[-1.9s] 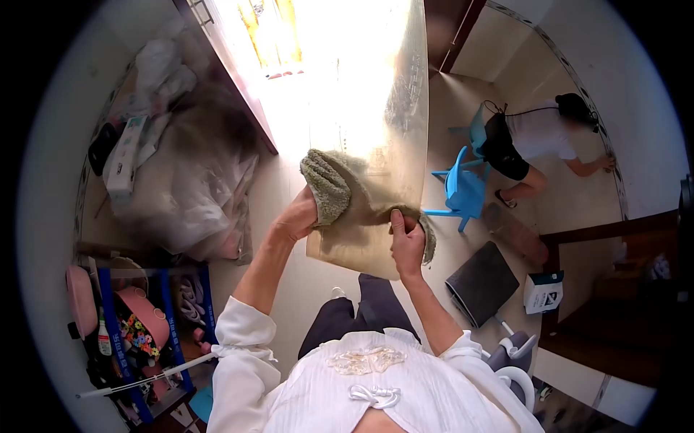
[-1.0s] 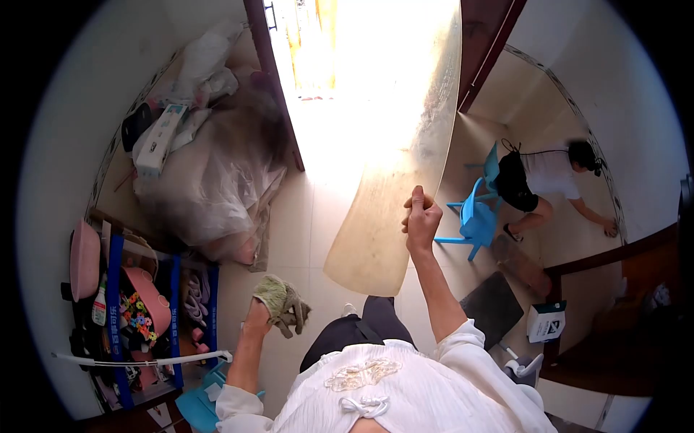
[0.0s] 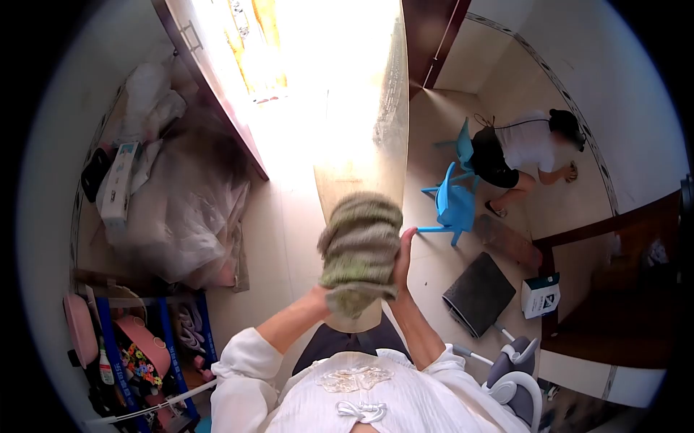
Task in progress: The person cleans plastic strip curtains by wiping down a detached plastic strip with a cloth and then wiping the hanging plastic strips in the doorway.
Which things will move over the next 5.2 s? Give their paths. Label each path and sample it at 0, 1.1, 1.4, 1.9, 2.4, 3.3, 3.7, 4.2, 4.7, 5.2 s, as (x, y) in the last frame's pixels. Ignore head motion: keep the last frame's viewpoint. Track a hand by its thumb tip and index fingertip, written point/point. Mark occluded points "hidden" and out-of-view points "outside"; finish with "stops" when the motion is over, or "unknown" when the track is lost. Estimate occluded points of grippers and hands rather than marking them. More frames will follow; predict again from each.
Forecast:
green cleaning cloth: (360, 249) (369, 248) (369, 195) (343, 323) (393, 284) (389, 183) (429, 276) (373, 202) (377, 294) (401, 180)
translucent yellowish plastic curtain strip: (363, 152) (358, 162) (363, 148) (372, 173) (393, 167) (392, 140) (393, 166) (400, 152) (389, 163) (389, 143)
left hand: (376, 282)/(383, 260) (378, 274)/(381, 242) (381, 216)/(374, 176) (361, 310)/(362, 285) (406, 293)/(398, 272) (410, 206)/(405, 183) (453, 315)/(458, 301) (380, 217)/(377, 209) (365, 282)/(365, 268) (416, 196)/(407, 199)
right hand: (411, 229)/(370, 221) (385, 247)/(384, 263) (381, 246)/(390, 274) (392, 238)/(402, 263) (396, 253)/(400, 240) (389, 220)/(385, 220) (414, 239)/(407, 243) (405, 230)/(396, 240) (411, 220)/(413, 245) (408, 238)/(405, 243)

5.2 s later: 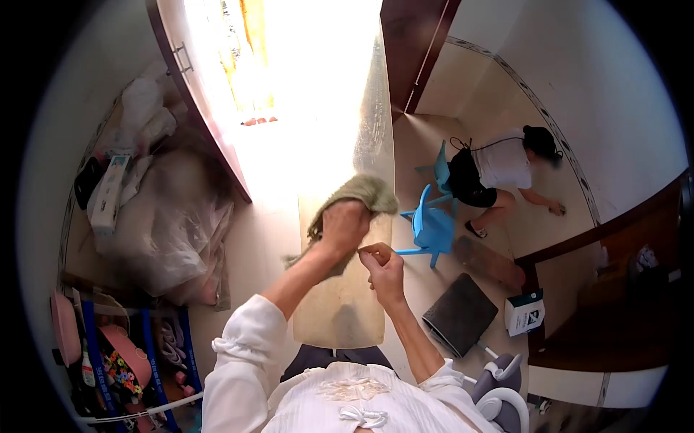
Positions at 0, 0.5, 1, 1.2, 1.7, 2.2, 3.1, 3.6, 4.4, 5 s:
green cleaning cloth: (358, 197) (336, 248) (308, 280) (308, 326) (316, 314) (263, 309) (237, 351) (230, 305) (287, 227) (320, 202)
translucent yellowish plastic curtain strip: (345, 162) (395, 165) (278, 188) (281, 186) (283, 184) (265, 189) (274, 207) (292, 199) (344, 149) (349, 141)
left hand: (371, 211)/(364, 215) (339, 228)/(352, 226) (303, 262)/(314, 249) (301, 303)/(314, 297) (302, 296)/(311, 287) (265, 305)/(262, 296) (211, 348)/(207, 341) (245, 309)/(224, 294) (281, 206)/(280, 202) (319, 195)/(324, 190)
right hand: (363, 251)/(361, 256) (405, 192)/(398, 198) (303, 204)/(304, 215) (299, 219)/(300, 228) (299, 216)/(293, 229) (276, 240)/(270, 253) (274, 257)/(272, 270) (304, 242)/(301, 264) (351, 208)/(361, 233) (392, 214)/(373, 222)

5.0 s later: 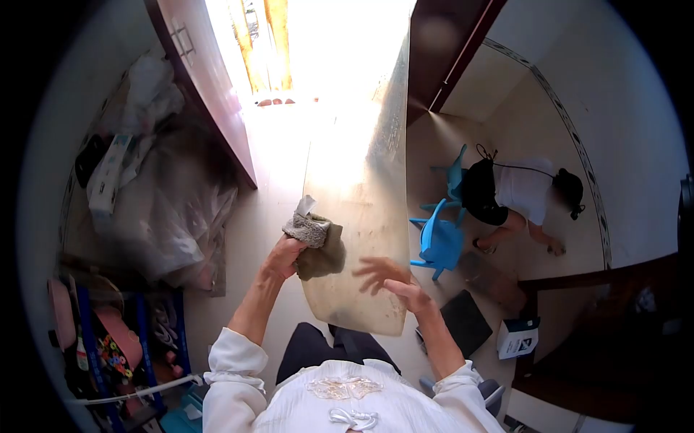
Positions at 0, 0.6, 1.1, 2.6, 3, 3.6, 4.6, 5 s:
green cleaning cloth: (316, 240) (262, 199) (350, 135) (300, 179) (350, 143) (396, 156) (348, 208) (338, 210)
translucent yellowish plastic curtain strip: (358, 173) (342, 149) (358, 111) (379, 106) (364, 94) (388, 105) (380, 125) (360, 111)
left hand: (315, 234)/(323, 225) (266, 202)/(264, 192) (367, 152)/(357, 140) (288, 168)/(302, 162) (335, 125)/(358, 130) (390, 139)/(415, 149) (326, 166)/(358, 186) (329, 192)/(342, 195)
right hand: (394, 281)/(372, 280) (381, 177)/(354, 162) (383, 161)/(360, 148) (398, 175)/(388, 175) (403, 193)/(399, 205) (404, 216)/(405, 240) (400, 228)/(408, 250) (417, 213)/(383, 209)

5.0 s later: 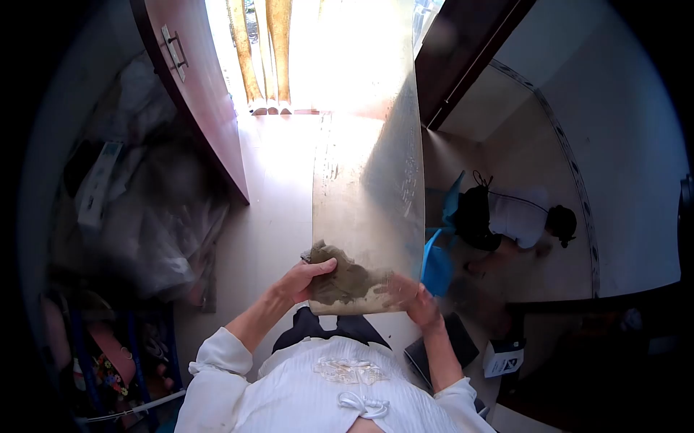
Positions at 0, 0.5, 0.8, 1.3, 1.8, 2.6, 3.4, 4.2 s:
green cleaning cloth: (342, 277) (268, 244) (328, 251) (350, 223) (351, 245) (318, 270) (376, 302) (326, 298)
translucent yellowish plastic curtain strip: (369, 168) (365, 171) (364, 155) (359, 156) (344, 149) (328, 132) (381, 183) (364, 169)
left hand: (333, 261)/(345, 259) (265, 232)/(267, 232) (354, 261)/(353, 231) (376, 264)/(375, 221) (372, 263)/(374, 250) (311, 257)/(313, 259) (384, 293)/(390, 287) (310, 263)/(332, 277)
right hand: (422, 287)/(386, 274) (397, 245)/(354, 235) (386, 232)/(357, 218) (391, 236)/(377, 215) (393, 226)/(367, 226) (330, 213)/(319, 219) (417, 272)/(406, 286) (374, 274)/(371, 292)

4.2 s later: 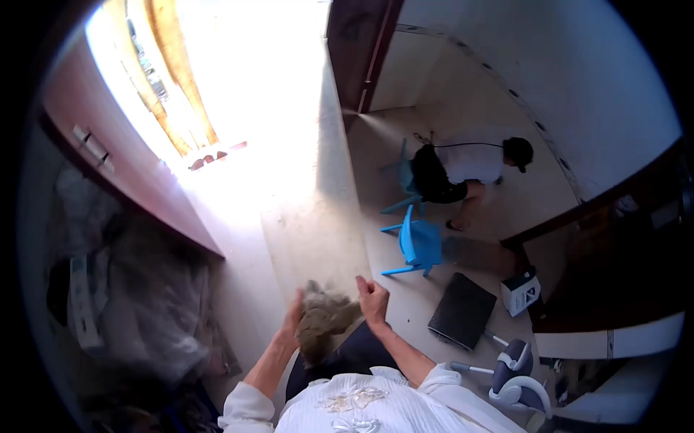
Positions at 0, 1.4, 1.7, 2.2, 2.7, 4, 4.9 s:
green cleaning cloth: (324, 317) (392, 348) (388, 352) (401, 354) (408, 339) (405, 372) (428, 352)
translucent yellowish plastic curtain strip: (306, 184) (398, 162) (403, 176) (399, 201) (400, 273) (403, 243) (398, 232)
left hand: (294, 293)/(322, 296) (382, 328)/(387, 321) (385, 332)/(384, 326) (393, 338)/(396, 331) (410, 320)/(409, 320) (439, 362)/(427, 349) (458, 355)/(463, 345)
right hand: (357, 277)/(363, 294) (441, 313)/(421, 302) (434, 318)/(420, 310) (432, 318)/(426, 321) (470, 332)/(466, 333) (456, 315)/(432, 319) (451, 301)/(432, 300)

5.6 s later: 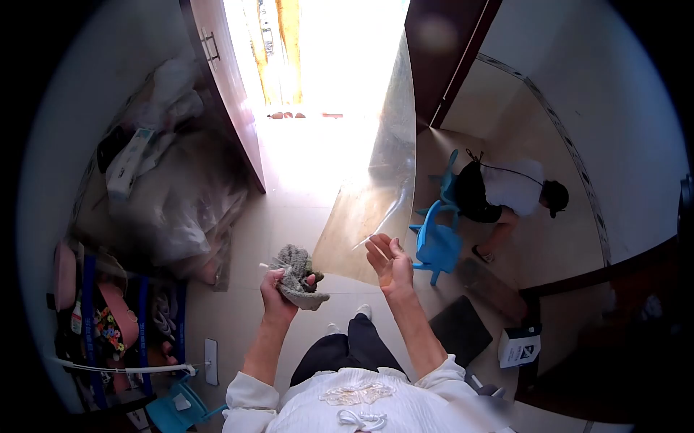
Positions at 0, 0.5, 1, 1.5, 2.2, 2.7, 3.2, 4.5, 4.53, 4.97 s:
green cleaning cloth: (296, 278) (318, 286) (332, 264) (361, 274) (349, 287) (391, 273) (354, 274) (357, 283) (359, 287) (381, 251)
translucent yellowish plastic curtain strip: (380, 157) (364, 145) (387, 97) (417, 103) (412, 106) (432, 119) (406, 154) (443, 125) (441, 124) (406, 143)
left hand: (278, 266)/(295, 258) (292, 268)/(317, 261) (331, 241)/(339, 233) (354, 237)/(361, 234) (346, 250)/(349, 247) (385, 246)/(393, 241) (349, 240)/(352, 241) (337, 238)/(353, 236) (335, 236)/(353, 234) (381, 236)/(382, 230)
right hand: (396, 239)/(380, 236) (361, 231)/(346, 230) (346, 219)/(339, 227) (361, 230)/(350, 233) (360, 243)/(350, 250) (389, 229)/(382, 235) (393, 256)/(384, 262) (414, 246)/(397, 245) (415, 246)/(398, 245) (451, 242)/(448, 248)

